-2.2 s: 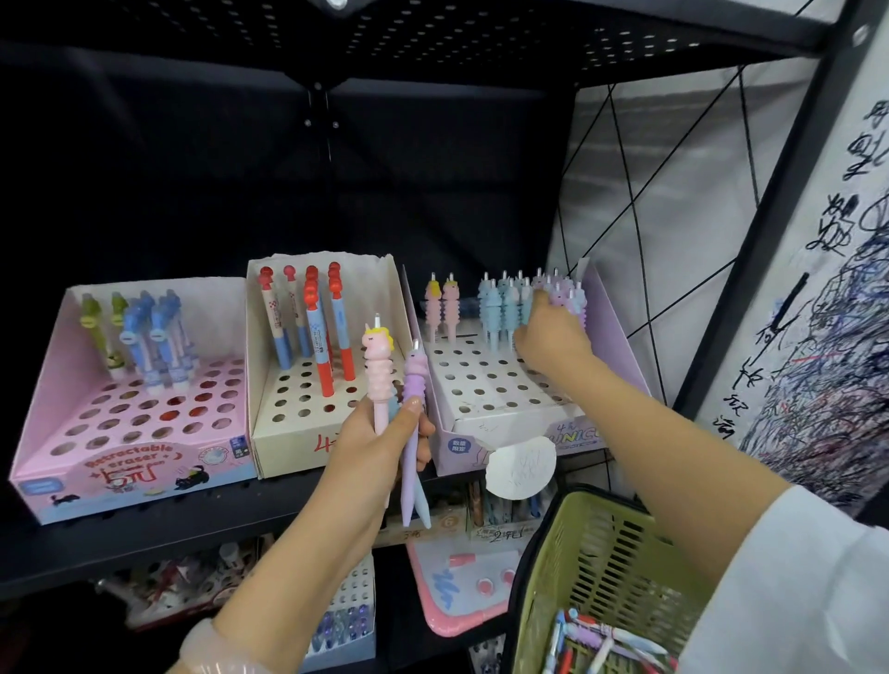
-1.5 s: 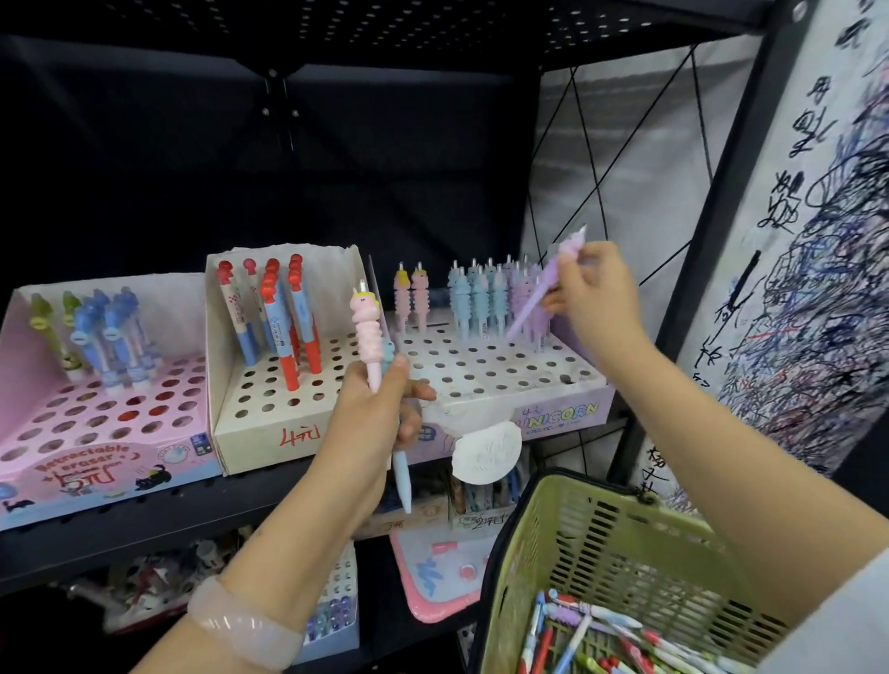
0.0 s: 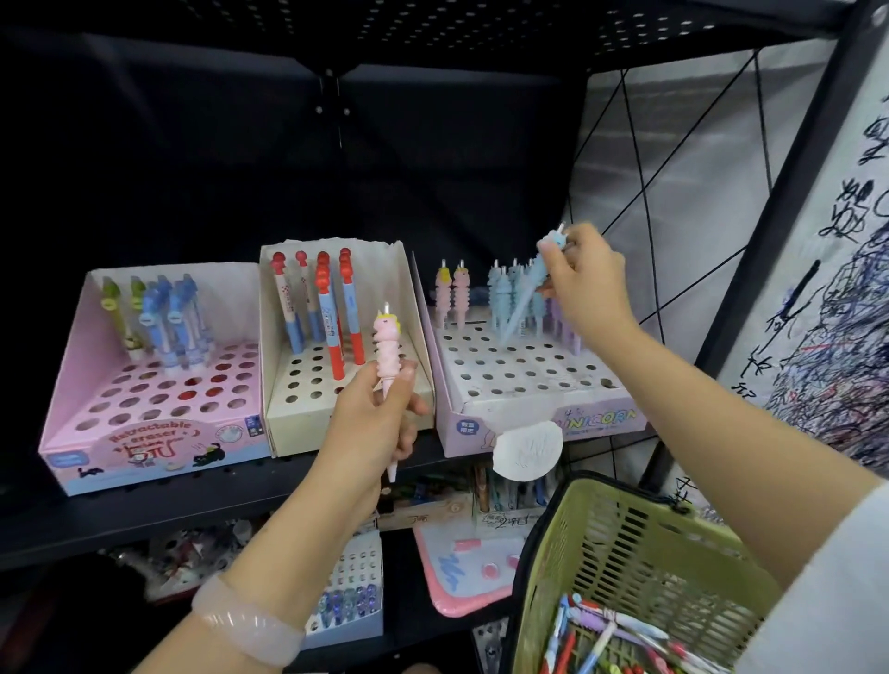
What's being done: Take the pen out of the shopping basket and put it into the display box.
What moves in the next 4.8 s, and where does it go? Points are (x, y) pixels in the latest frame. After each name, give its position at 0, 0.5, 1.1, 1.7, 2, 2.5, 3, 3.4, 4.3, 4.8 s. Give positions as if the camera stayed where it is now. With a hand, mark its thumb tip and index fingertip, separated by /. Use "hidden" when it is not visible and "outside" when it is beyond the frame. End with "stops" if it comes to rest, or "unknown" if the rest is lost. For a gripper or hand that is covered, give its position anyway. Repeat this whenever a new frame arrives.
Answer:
blue unicorn pen: (533, 282) (516, 303) (509, 313) stops
pink unicorn pen: (389, 386) (377, 391) (378, 378) (493, 230) (481, 274) (484, 284) (477, 296) (476, 303) stops
left hand: (408, 363)/(417, 361) (374, 367)/(388, 372) (379, 367)/(391, 353) (369, 364)/(376, 327) (388, 362)/(395, 328) (396, 358)/(405, 329) (402, 362)/(415, 331) (488, 467)/(511, 452) (589, 602)/(603, 593) (586, 599)/(605, 599)
right hand: (543, 237)/(549, 252) (511, 283)/(523, 275) (364, 323)/(366, 320) (508, 189)/(522, 187) (482, 237)/(499, 224) (484, 258)/(497, 242) (478, 283)/(484, 262) (536, 356)/(516, 349) (595, 640)/(586, 593) (622, 629)/(620, 619)

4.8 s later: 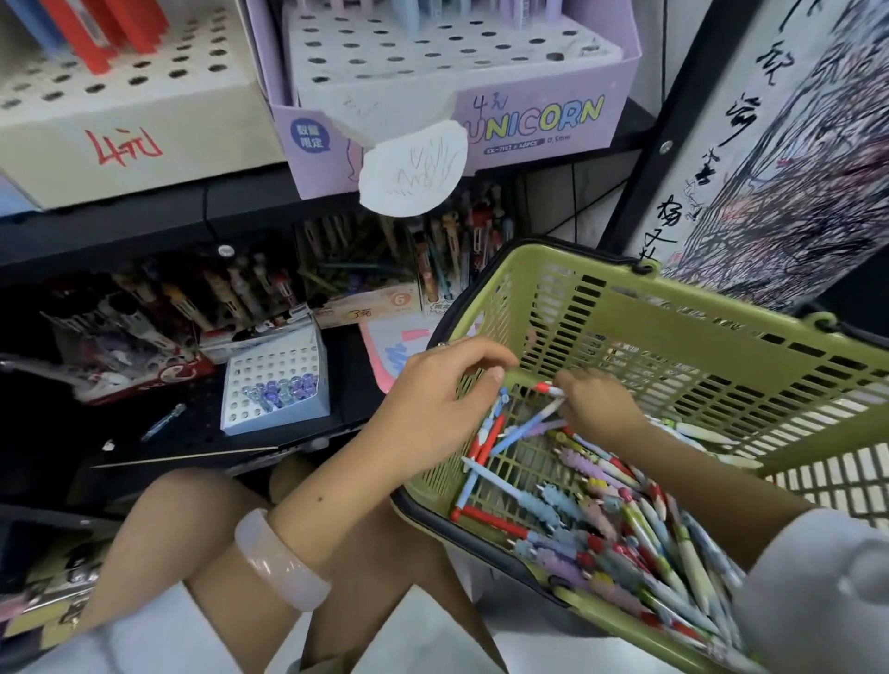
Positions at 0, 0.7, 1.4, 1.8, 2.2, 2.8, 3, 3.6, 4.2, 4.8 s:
purple unicorn pen: (549, 425) (549, 425) (549, 425) (549, 425) (531, 427) (569, 391) (518, 383) hidden hidden hidden
blue unicorn pen: (514, 493) (500, 478) (488, 464) (480, 457) (523, 439) (616, 399) (614, 344) (13, 254) outside outside
red and white pen: hidden hidden hidden hidden hidden (601, 389) (601, 336) (83, 220) outside outside
blue and white pen: hidden hidden hidden hidden hidden (584, 358) (576, 295) outside outside outside
light blue pen with red grip and ball top: (479, 461) (479, 461) (468, 468) (462, 472) (499, 472) (599, 472) hidden hidden hidden hidden
left hand: (501, 363)/(525, 362) (501, 364)/(525, 365) (500, 363)/(524, 367) (501, 362)/(526, 366) (500, 363)/(527, 368) (497, 360)/(523, 364) (494, 336)/(511, 325) (110, 302)/(152, 215) outside outside
right hand: (562, 395)/(561, 387) (468, 488)/(473, 466) (491, 431)/(490, 426) (466, 431)/(487, 414) (531, 424)/(541, 402) (562, 379)/(575, 403) (537, 318)/(530, 341) outside/(50, 251) outside outside

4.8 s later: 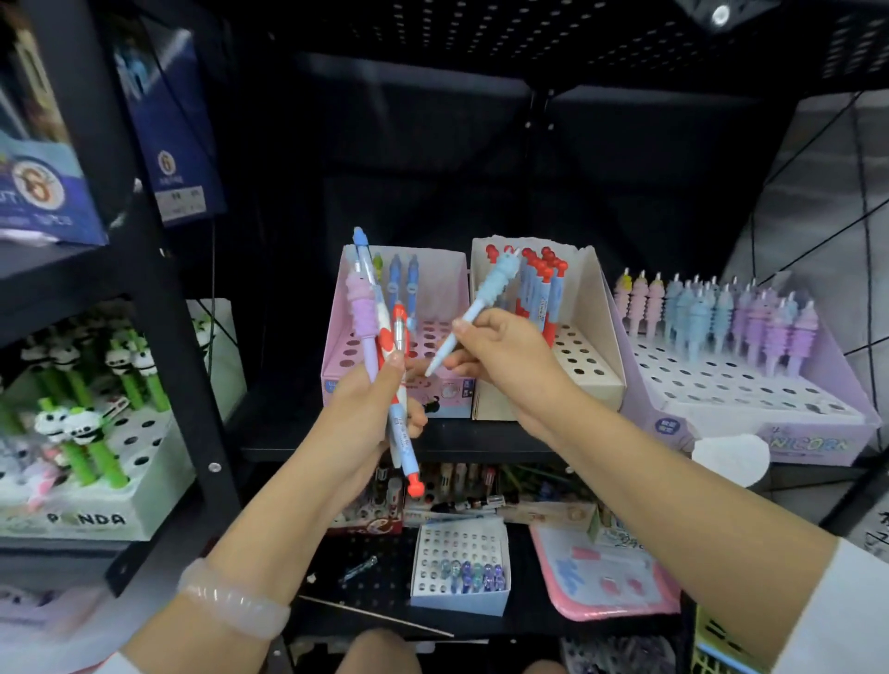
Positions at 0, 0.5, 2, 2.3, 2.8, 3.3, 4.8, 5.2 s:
purple unicorn pen: (367, 341) (485, 331) (621, 333) (558, 321) (386, 309) (319, 305) (306, 336) (309, 336)
blue unicorn pen: (474, 311) (554, 312) (724, 324) (724, 324) (724, 324) hidden hidden hidden
red and white pen: (401, 361) (496, 356) (608, 365) (574, 364) (479, 274) (436, 280) (431, 290) (431, 290)
blue and white pen: (374, 292) (479, 283) (604, 306) (554, 291) (399, 275) (341, 272) (403, 276) (392, 303)
light blue pen with red grip and ball top: (399, 414) (482, 415) (581, 425) (540, 413) (394, 396) (340, 392) (330, 390) (329, 386)
left hand: (402, 346)/(425, 362) (499, 346)/(518, 361) (602, 360)/(614, 377) (552, 345)/(572, 350) (393, 337)/(408, 353) (342, 330)/(361, 335) (327, 334)/(339, 354) (328, 343)/(345, 349)
right hand: (451, 324)/(445, 331) (561, 282)/(546, 293) (617, 326)/(591, 344) (582, 321)/(573, 337) (477, 223)/(498, 234) (429, 249)/(448, 254) (403, 244)/(410, 233) (390, 281)/(396, 270)

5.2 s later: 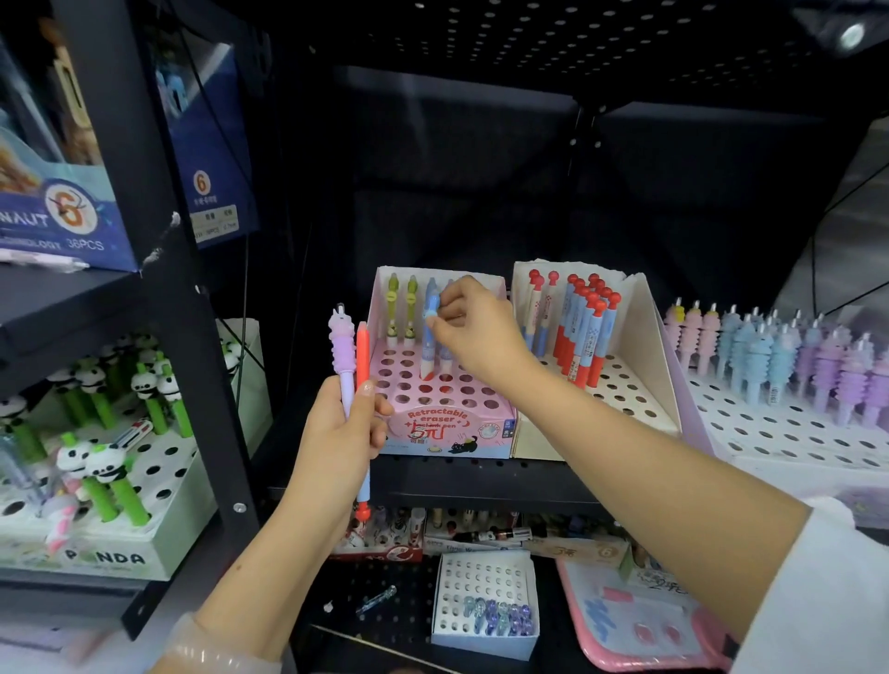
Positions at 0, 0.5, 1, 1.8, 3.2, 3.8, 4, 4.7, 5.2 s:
purple unicorn pen: (346, 375) (346, 377) (438, 373) (520, 394) outside (884, 398) stops
light blue pen with red grip and ball top: (363, 424) (371, 421) (475, 398) (610, 347) stops
left hand: (363, 378)/(381, 385) (361, 372)/(383, 371) (460, 354)/(489, 358) (517, 393)/(530, 395) (790, 446)/(781, 410) outside outside outside outside
right hand: (428, 310)/(434, 297) (423, 347)/(412, 337) (489, 392)/(464, 374) (601, 347)/(601, 350) outside outside outside outside outside

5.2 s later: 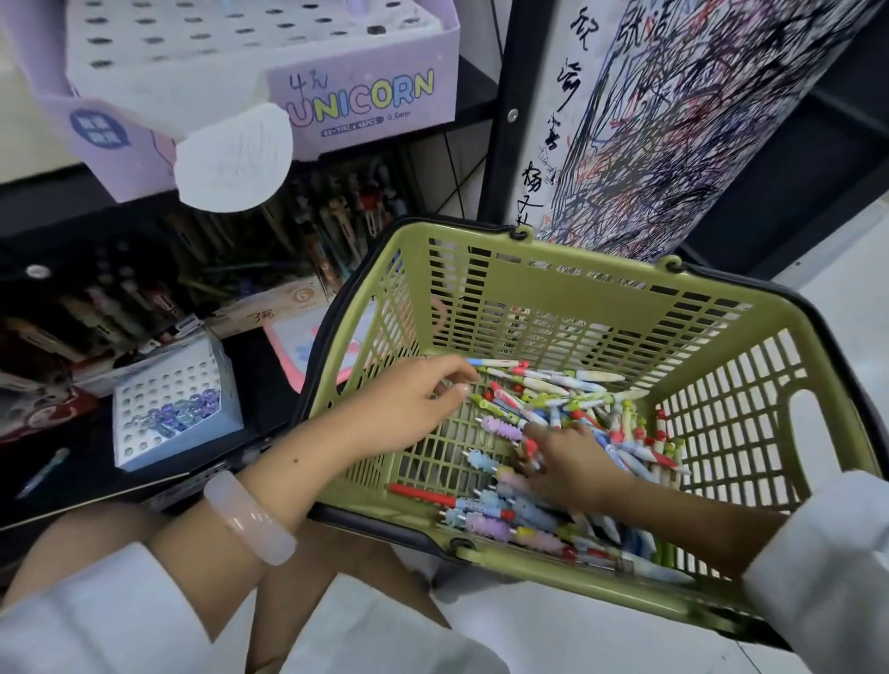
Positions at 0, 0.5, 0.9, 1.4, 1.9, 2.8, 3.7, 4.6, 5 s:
green and white pen: hidden (509, 371) (428, 332) (111, 238) outside outside outside stops
red and white pen: hidden (498, 287) (392, 238) outside hidden hidden hidden hidden hidden
white pen with blue grip and red ball top: hidden (454, 381) (374, 311) (56, 343) outside hidden hidden outside outside
bunch of assorted pens: (576, 466) (460, 335) (349, 294) outside outside outside outside outside outside
left hand: (473, 383)/(488, 375) (512, 348)/(497, 292) (419, 300)/(421, 259) (66, 288)/(102, 230) outside outside outside outside outside
right hand: (514, 464)/(522, 447) (443, 257)/(451, 241) (359, 81)/(328, 97) (90, 86)/(0, 40) outside outside unknown

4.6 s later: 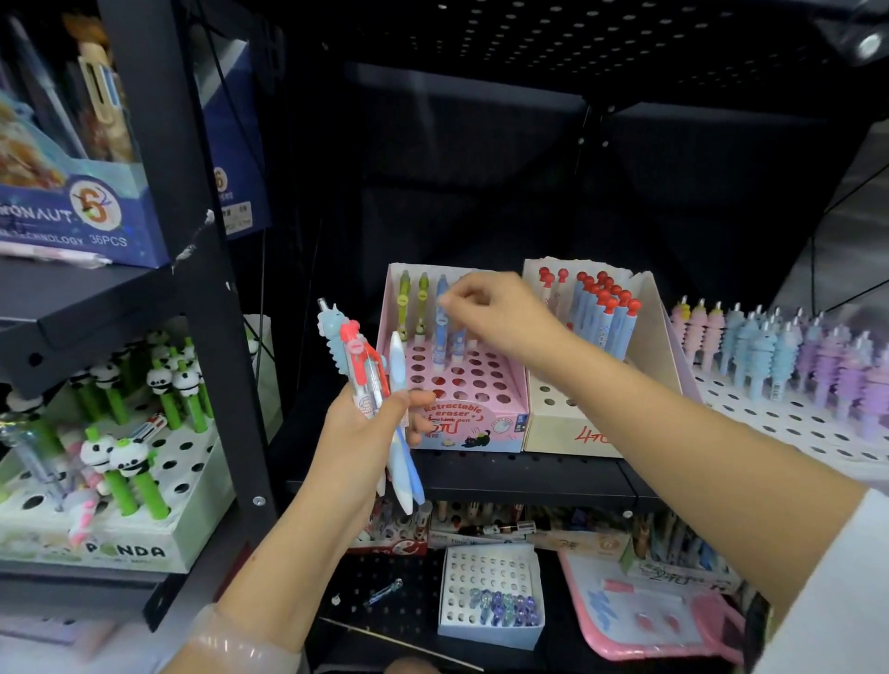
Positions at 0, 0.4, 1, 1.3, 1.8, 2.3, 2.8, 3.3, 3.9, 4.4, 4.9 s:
pink-topped pale blue pen: (399, 389) (439, 370) (494, 323) (482, 336) (503, 285) (478, 319) (492, 309) stops
white pen with blue grip and red ball top: (399, 438) (421, 431) (413, 427) (423, 428) (407, 416) (392, 406) (417, 393) (445, 364) (580, 271) (569, 296) (571, 299)
bunch of assorted pens: (371, 403) (388, 405) (386, 400) (403, 395) (388, 395) (376, 410) (395, 406) (400, 406) (467, 399) stops
left hand: (400, 388)/(412, 373) (419, 390)/(427, 388) (426, 385)/(430, 383) (446, 372)/(439, 370) (422, 376)/(418, 382) (406, 385)/(408, 394) (425, 377)/(434, 379) (434, 382)/(435, 381) (489, 376)/(496, 384) stops
right hand: (436, 294)/(434, 305) (437, 320)/(433, 317) (474, 339)/(464, 329) (463, 359)/(444, 354) (521, 243)/(510, 241) (478, 300)/(487, 305) (412, 342)/(406, 348) (457, 316)/(442, 321) (589, 238)/(600, 236) (570, 259)/(585, 259) (575, 263)/(584, 260)

